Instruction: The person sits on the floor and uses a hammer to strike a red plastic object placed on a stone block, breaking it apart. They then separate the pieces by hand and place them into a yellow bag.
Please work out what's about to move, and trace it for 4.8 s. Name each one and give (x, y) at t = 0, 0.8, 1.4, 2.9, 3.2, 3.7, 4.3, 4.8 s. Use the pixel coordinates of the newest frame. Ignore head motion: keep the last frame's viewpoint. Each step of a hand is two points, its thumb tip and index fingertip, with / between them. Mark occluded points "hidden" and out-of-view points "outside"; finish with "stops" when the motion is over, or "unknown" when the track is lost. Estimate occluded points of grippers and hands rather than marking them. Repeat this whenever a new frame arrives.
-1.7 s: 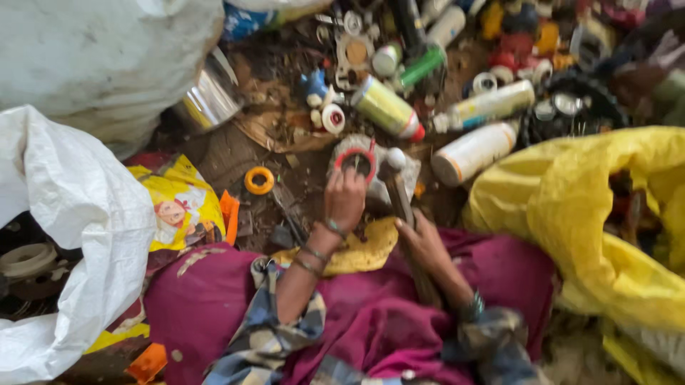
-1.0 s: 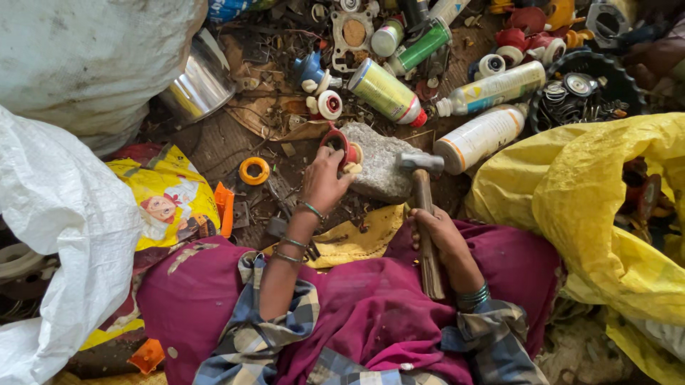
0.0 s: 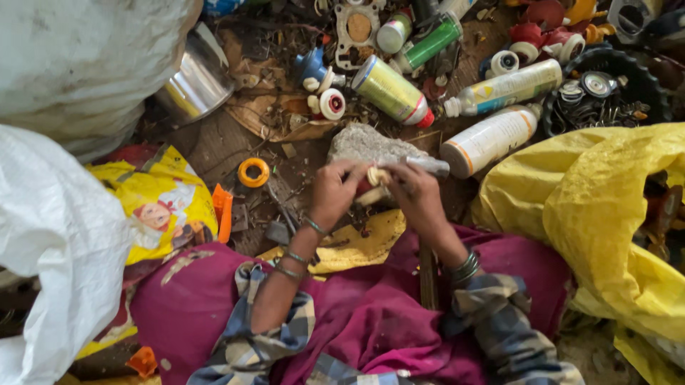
red and cream plastic valve: (371, 185) (374, 198) (381, 204) (352, 185) (355, 186) (370, 178) (388, 169) (349, 138)
left hand: (366, 166)/(366, 164) (369, 172)/(375, 182) (381, 194)/(385, 186) (336, 163)/(345, 168) (335, 166)/(346, 166) (361, 174)/(365, 160) (386, 189)/(378, 172) (346, 164)/(347, 160)
right hand: (385, 178)/(385, 162) (392, 183)/(391, 170) (396, 180)/(384, 191) (379, 186)/(374, 173) (373, 194)/(371, 176) (373, 194)/(384, 162) (408, 173)/(393, 166) (433, 160)/(424, 150)

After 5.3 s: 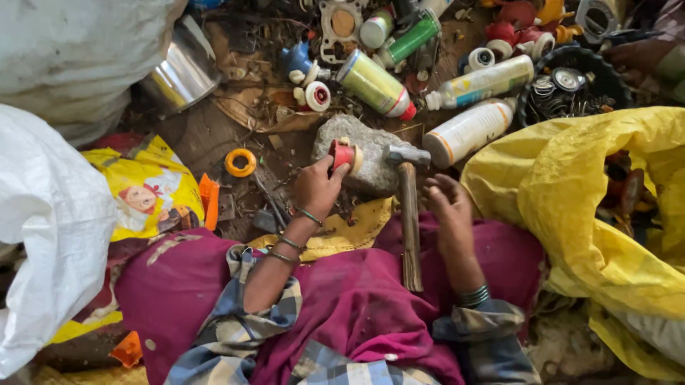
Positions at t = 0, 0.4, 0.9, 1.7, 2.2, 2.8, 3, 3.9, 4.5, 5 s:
red and cream plastic valve: (345, 157) (348, 159) (347, 155) (337, 147) (335, 153) (330, 151) (331, 157) (330, 141) (332, 143) (341, 156)
hammer with wooden handle: (410, 214) (406, 215) (408, 213) (393, 219) (375, 210) (381, 202) (389, 219) stops
left hand: (349, 168)/(335, 169) (350, 174)/(340, 169) (349, 172)/(339, 171) (340, 168)/(335, 171) (338, 167)/(336, 169) (338, 167)/(332, 169) (336, 168)/(332, 170) (321, 159)/(318, 136) (333, 158)/(326, 159) (327, 176)/(321, 167)
right hand: (436, 188)/(437, 175) (414, 192)/(392, 202) (398, 202)/(396, 198) (382, 224)/(398, 184) (368, 201)/(375, 177) (373, 203)/(387, 170) (371, 204)/(380, 182) (379, 206)/(385, 196) stops

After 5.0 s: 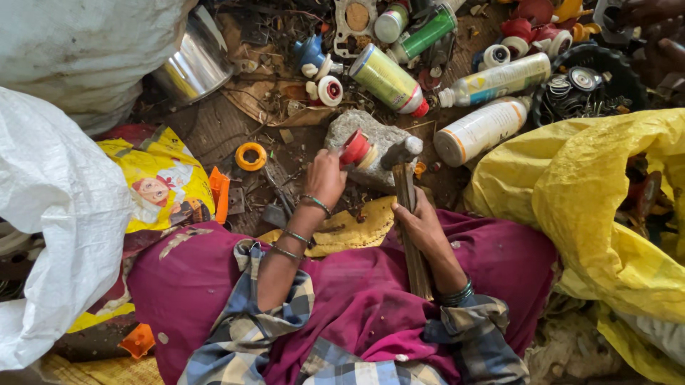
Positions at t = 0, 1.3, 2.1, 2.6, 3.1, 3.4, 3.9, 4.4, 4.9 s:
hammer with wooden handle: (410, 215) (402, 235) (412, 218) (609, 210) (436, 205) (472, 170) (417, 197) (412, 202) (409, 202)
left hand: (344, 171)/(338, 161) (353, 169)/(342, 180) (345, 176)/(341, 180) (353, 174)/(347, 184) (350, 174)/(345, 180) (345, 173)/(336, 180) (347, 159)/(347, 162) (337, 157)/(340, 143) (347, 153)/(343, 157)
right hand: (395, 205)/(401, 191) (390, 232)/(394, 223) (404, 209)/(405, 202) (531, 240)/(545, 204) (430, 209)/(430, 199) (457, 192)/(459, 178) (414, 197)/(409, 200) (399, 203)/(408, 198) (412, 191)/(428, 170)

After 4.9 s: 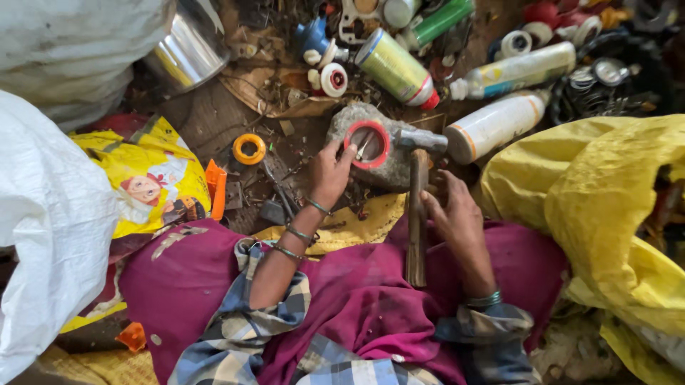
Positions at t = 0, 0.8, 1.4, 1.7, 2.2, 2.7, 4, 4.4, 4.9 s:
red and cream plastic valve: (366, 144) (416, 154) (403, 170) (404, 170) (397, 181) (393, 165) (395, 163) (405, 158) (388, 166)
left hand: (353, 144)/(350, 148) (404, 181)/(403, 149) (410, 189)/(403, 139) (406, 189)/(400, 132) (401, 208)/(408, 151) (394, 168)/(393, 139) (384, 154)/(372, 166) (397, 152)/(397, 135) (396, 170)/(381, 136)
right hand: (423, 190)/(442, 167) (447, 155)/(411, 144) (403, 184)/(415, 143) (396, 185)/(421, 142) (386, 197)/(416, 149) (384, 193)/(415, 137) (383, 185)/(421, 138) (400, 187)/(436, 140) (385, 193)/(411, 141)

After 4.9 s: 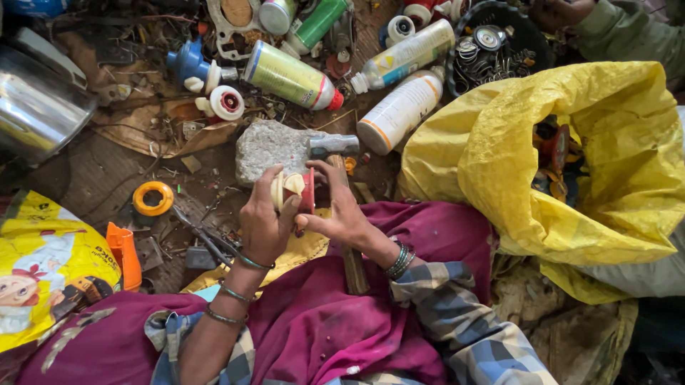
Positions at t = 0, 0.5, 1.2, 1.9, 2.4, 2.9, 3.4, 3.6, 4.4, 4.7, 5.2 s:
red and cream plastic valve: (294, 190) (297, 184) (299, 199) (278, 221) (275, 231) (272, 226) (279, 213) (290, 199) (289, 204) (277, 220) (279, 224)
left hand: (300, 195)/(276, 163) (302, 193)/(280, 158) (300, 201)/(279, 170) (238, 169)/(270, 201) (249, 172)/(264, 209) (235, 166)/(260, 205) (243, 167)/(273, 188) (271, 177)/(287, 178) (266, 176)/(286, 189) (233, 165)/(267, 200) (230, 167)/(266, 204)
right hand: (296, 220)/(310, 159) (296, 215)/(312, 154) (300, 231)/(302, 173) (290, 258)/(287, 188) (288, 265)/(285, 201) (285, 260)/(285, 196) (281, 246)/(294, 183) (283, 232)/(306, 178) (289, 236)/(299, 180) (289, 251)/(291, 189) (286, 258)/(289, 192)

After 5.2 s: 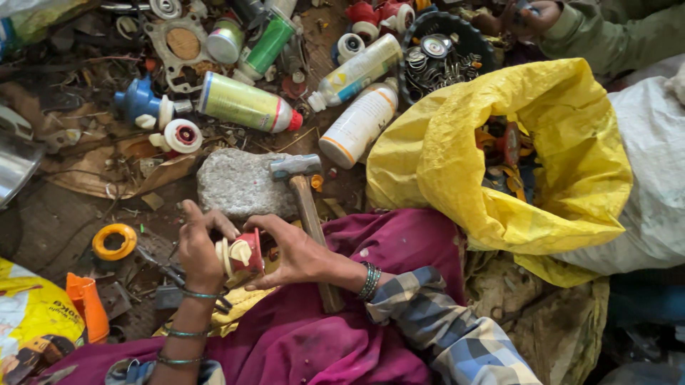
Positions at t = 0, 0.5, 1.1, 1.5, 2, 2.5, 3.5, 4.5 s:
red and cream plastic valve: (242, 256) (239, 251) (240, 251) (241, 252) (240, 252) (233, 253) (237, 259) (262, 214)
left hand: (183, 205)/(228, 237) (182, 202)/(225, 231) (186, 204)/(228, 234) (187, 206)/(229, 236) (187, 205)/(228, 236) (177, 202)/(222, 232) (187, 202)/(221, 238) (260, 218)/(237, 186)
right hand: (252, 289)/(248, 222) (249, 284)/(249, 217) (253, 281)/(250, 218) (252, 282)/(252, 218) (251, 283)/(249, 219) (252, 289)/(247, 220) (254, 294)/(244, 226) (276, 221)/(265, 196)

